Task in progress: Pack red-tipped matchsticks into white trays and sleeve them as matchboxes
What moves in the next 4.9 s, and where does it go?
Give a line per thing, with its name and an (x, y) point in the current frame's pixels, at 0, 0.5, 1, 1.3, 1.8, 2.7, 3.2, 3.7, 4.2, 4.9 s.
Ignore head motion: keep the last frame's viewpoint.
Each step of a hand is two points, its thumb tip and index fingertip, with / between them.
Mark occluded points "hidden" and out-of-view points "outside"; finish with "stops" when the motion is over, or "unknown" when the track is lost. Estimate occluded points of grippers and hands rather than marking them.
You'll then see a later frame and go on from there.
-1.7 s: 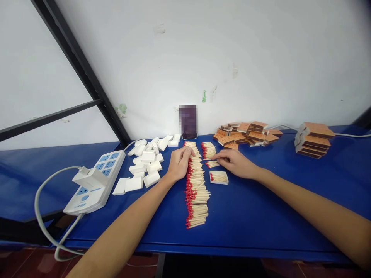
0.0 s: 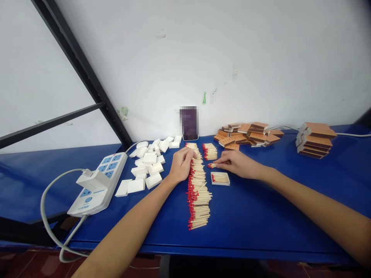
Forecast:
small bunch of red-tipped matchsticks: (214, 165) (215, 165) (216, 163) (216, 164) (218, 163) (220, 164) (221, 175) stops
left hand: (192, 150)/(196, 160) (194, 150)/(197, 160) (197, 152)/(198, 162) (198, 153)/(198, 163) (196, 153)/(197, 163) (198, 155)/(197, 164) stops
right hand: (215, 165)/(211, 166) (218, 164)/(218, 167) (218, 165)/(217, 167) (218, 165)/(219, 168) (220, 161)/(224, 164) (223, 164)/(225, 168) (224, 175)/(226, 180) (224, 177)/(224, 178) (222, 176)/(226, 182) (222, 173)/(232, 179)

